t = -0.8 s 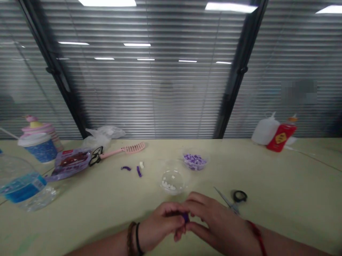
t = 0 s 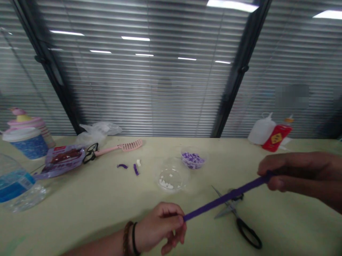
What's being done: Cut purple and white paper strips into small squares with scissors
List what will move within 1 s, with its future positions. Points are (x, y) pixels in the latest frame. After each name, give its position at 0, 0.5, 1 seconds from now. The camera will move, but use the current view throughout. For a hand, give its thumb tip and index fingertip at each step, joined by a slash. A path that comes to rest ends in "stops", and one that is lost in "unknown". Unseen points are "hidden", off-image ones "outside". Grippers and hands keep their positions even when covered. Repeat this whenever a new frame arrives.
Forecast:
long folded purple paper strip: (227, 197) (233, 253) (191, 221)
left hand: (186, 219)/(181, 227) (180, 231)/(195, 222) (186, 227)/outside
right hand: (267, 183)/(260, 177) (222, 253)/(218, 246) (195, 221)/(194, 217)

